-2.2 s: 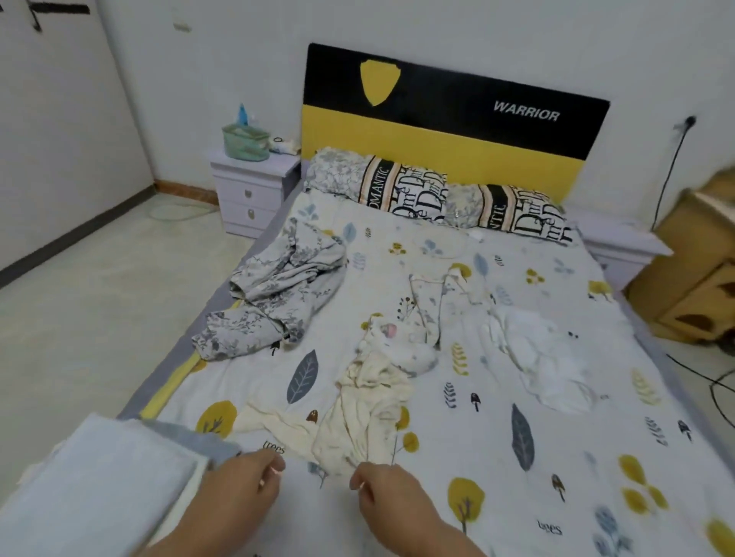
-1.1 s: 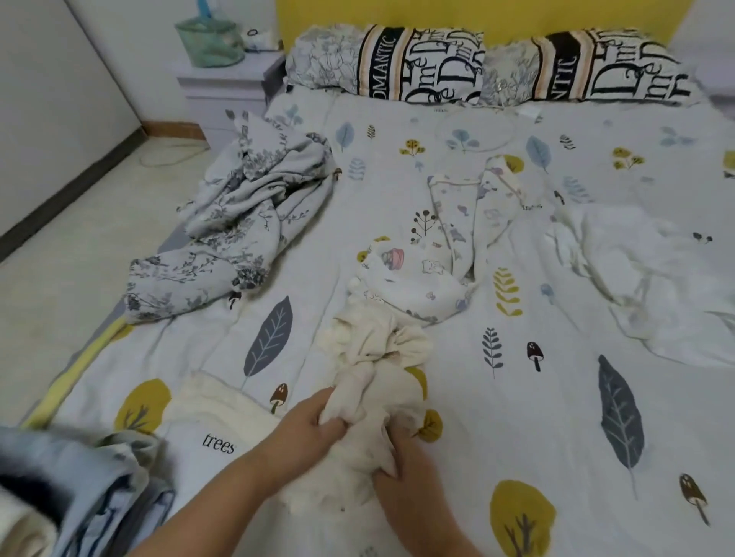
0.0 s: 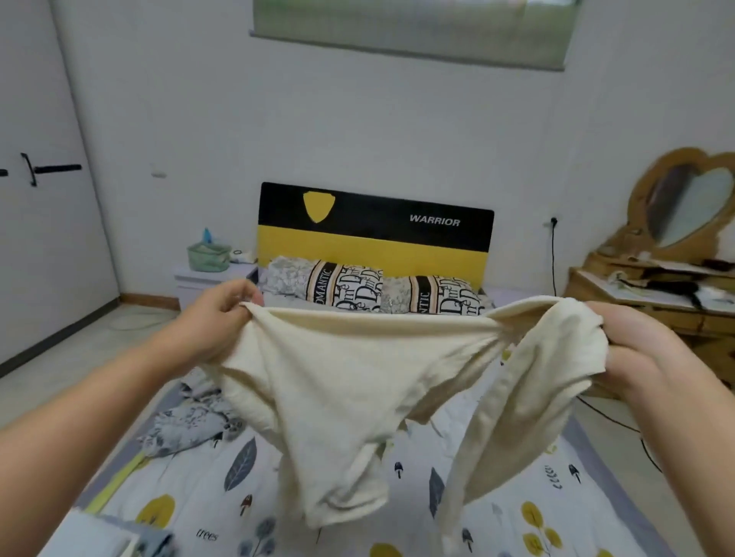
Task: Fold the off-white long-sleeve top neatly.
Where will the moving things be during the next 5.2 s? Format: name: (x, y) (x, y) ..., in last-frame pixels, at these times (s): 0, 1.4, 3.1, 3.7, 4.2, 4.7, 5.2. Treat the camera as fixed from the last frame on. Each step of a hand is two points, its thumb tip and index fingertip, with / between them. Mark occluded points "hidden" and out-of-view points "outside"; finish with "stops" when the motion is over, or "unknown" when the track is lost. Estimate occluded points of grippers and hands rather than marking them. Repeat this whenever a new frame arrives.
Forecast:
off-white long-sleeve top: (385, 379) (348, 429) (336, 478) outside outside outside outside
left hand: (246, 308)/(261, 312) (283, 360)/(317, 343) (253, 323)/(222, 329) (232, 393)/(256, 377) (342, 451)/(334, 448) (350, 473)/(343, 478) (346, 467)/(339, 461)

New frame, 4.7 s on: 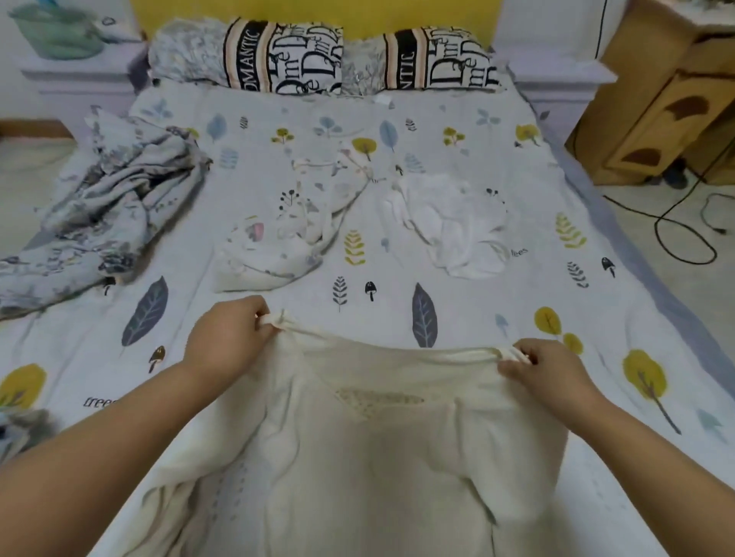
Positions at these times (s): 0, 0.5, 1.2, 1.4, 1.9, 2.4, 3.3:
off-white long-sleeve top: (379, 471) (368, 430) (373, 443) (368, 451) (365, 469) (363, 474) (363, 467)
left hand: (273, 314)/(260, 324) (292, 299)/(282, 293) (351, 400)/(349, 364) (295, 443)/(302, 420) (246, 534)/(250, 543) (195, 506)/(155, 507) (288, 420)/(304, 408)
right hand: (500, 364)/(517, 374) (460, 320)/(466, 303) (417, 389)/(429, 357) (435, 444)/(432, 420) outside/(473, 540) outside/(442, 551) (366, 508)/(398, 491)

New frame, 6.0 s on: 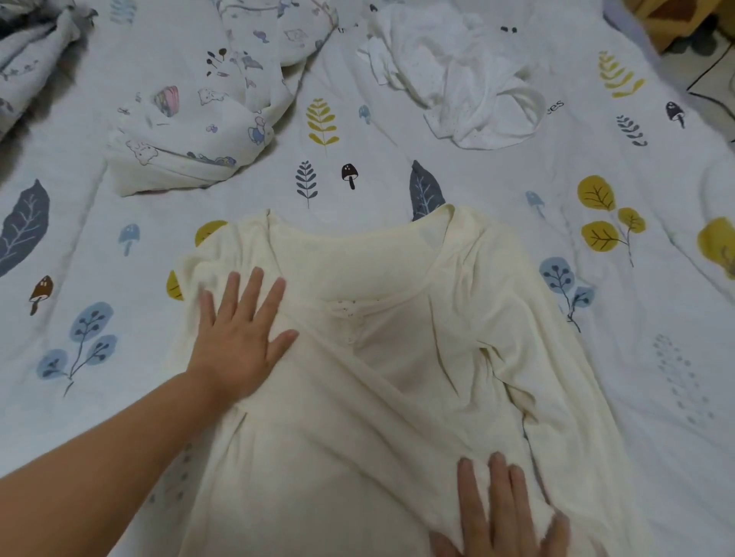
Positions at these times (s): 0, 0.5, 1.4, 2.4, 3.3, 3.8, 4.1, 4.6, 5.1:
off-white long-sleeve top: (362, 396) (391, 412) (378, 412) (366, 411) (362, 427) (356, 423) (359, 413) stops
left hand: (295, 331)/(274, 276) (408, 344)/(417, 319) (366, 407)/(348, 433) (321, 482)/(322, 494) (273, 424)/(278, 440) outside outside (238, 540)/outside (225, 520)/(205, 545)
right hand: (411, 445)/(423, 421) (588, 484)/(614, 466) (454, 370)/(438, 346) (513, 267)/(510, 249) outside/(307, 549) (440, 305)/(421, 258) (442, 278)/(444, 284) (510, 230)/(517, 226) (470, 407)/(452, 387)

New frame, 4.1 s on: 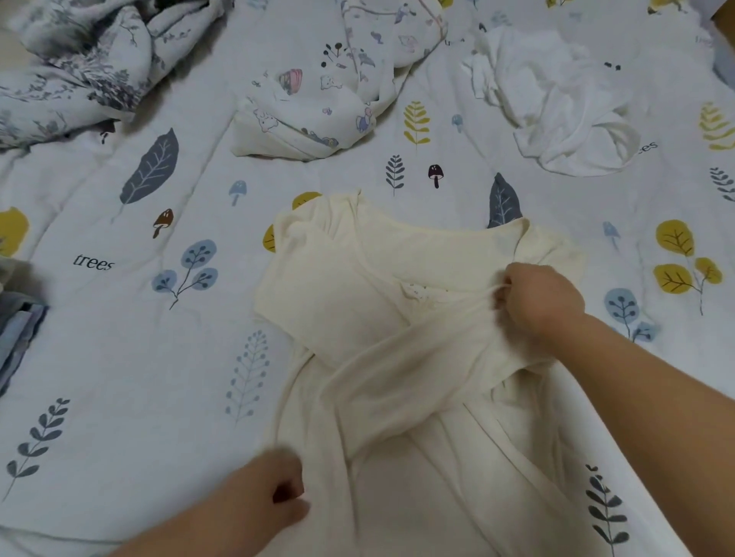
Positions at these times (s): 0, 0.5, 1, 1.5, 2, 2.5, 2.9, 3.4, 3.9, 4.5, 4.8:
off-white long-sleeve top: (413, 385) (418, 384) (417, 385) (415, 391) (413, 407) (416, 395) (434, 325) (424, 285) (433, 290) (436, 285) (429, 272)
left hand: (312, 493)/(286, 492) (290, 465)/(261, 487) (283, 445)/(267, 458) (371, 456)/(369, 403) (297, 553)/(313, 490) outside (286, 331)/(309, 328) (371, 240)/(370, 201) (385, 234)/(371, 203) (443, 315)/(442, 268) (443, 284)/(440, 259)
right hand: (508, 284)/(509, 291) (585, 253)/(591, 252) (514, 406)/(502, 383) (444, 382)/(467, 334) outside/(475, 520) outside/(503, 540) (593, 374)/(574, 356) (495, 247)/(514, 204) (510, 246)/(539, 212) (531, 330)/(570, 345) (492, 288)/(508, 258)

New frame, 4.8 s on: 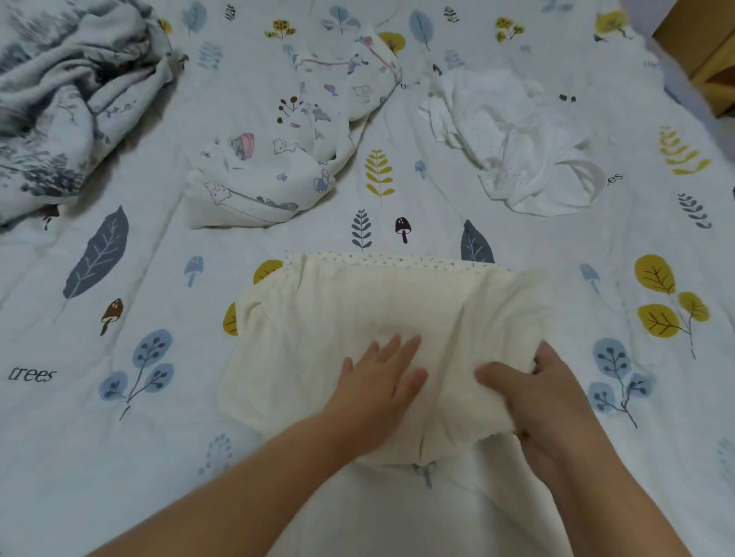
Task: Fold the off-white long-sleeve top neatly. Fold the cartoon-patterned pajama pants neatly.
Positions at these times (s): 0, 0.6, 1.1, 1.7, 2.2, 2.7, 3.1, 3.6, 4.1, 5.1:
off-white long-sleeve top: (402, 350) (315, 344) (322, 359) (319, 386) (221, 419) hidden hidden outside outside outside
left hand: (419, 362)/(415, 328) (246, 300)/(226, 282) (286, 314)/(231, 267) (286, 375)/(260, 306) outside/(7, 296) unknown
right hand: (470, 369)/(483, 334) (273, 368)/(274, 311) (338, 338)/(363, 294) (310, 387)/(323, 341) outside/(173, 380) unknown

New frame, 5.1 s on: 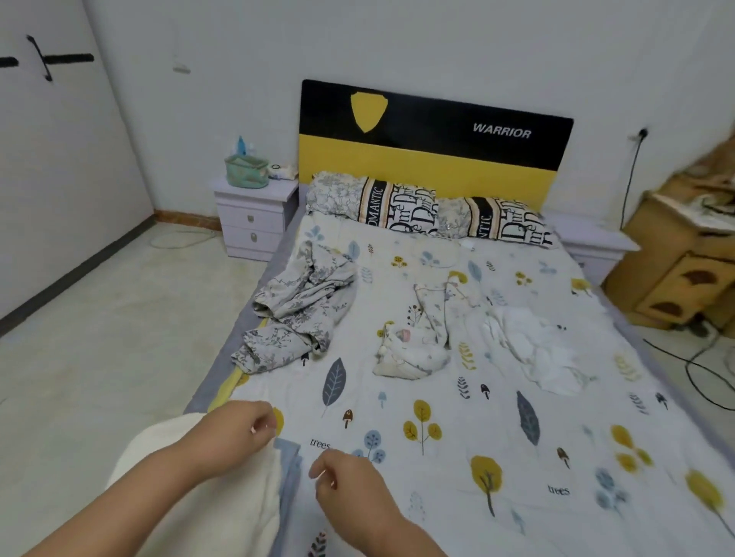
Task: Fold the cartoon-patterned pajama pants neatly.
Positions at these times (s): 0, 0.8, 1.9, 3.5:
cartoon-patterned pajama pants: (427, 333) (427, 333) (424, 338) (585, 311)
left hand: (274, 421)/(274, 432) (485, 408)/(493, 414) (400, 378)/(401, 361) outside
right hand: (325, 475)/(307, 471) (557, 436)/(544, 438) (419, 376)/(414, 358) (711, 192)/outside

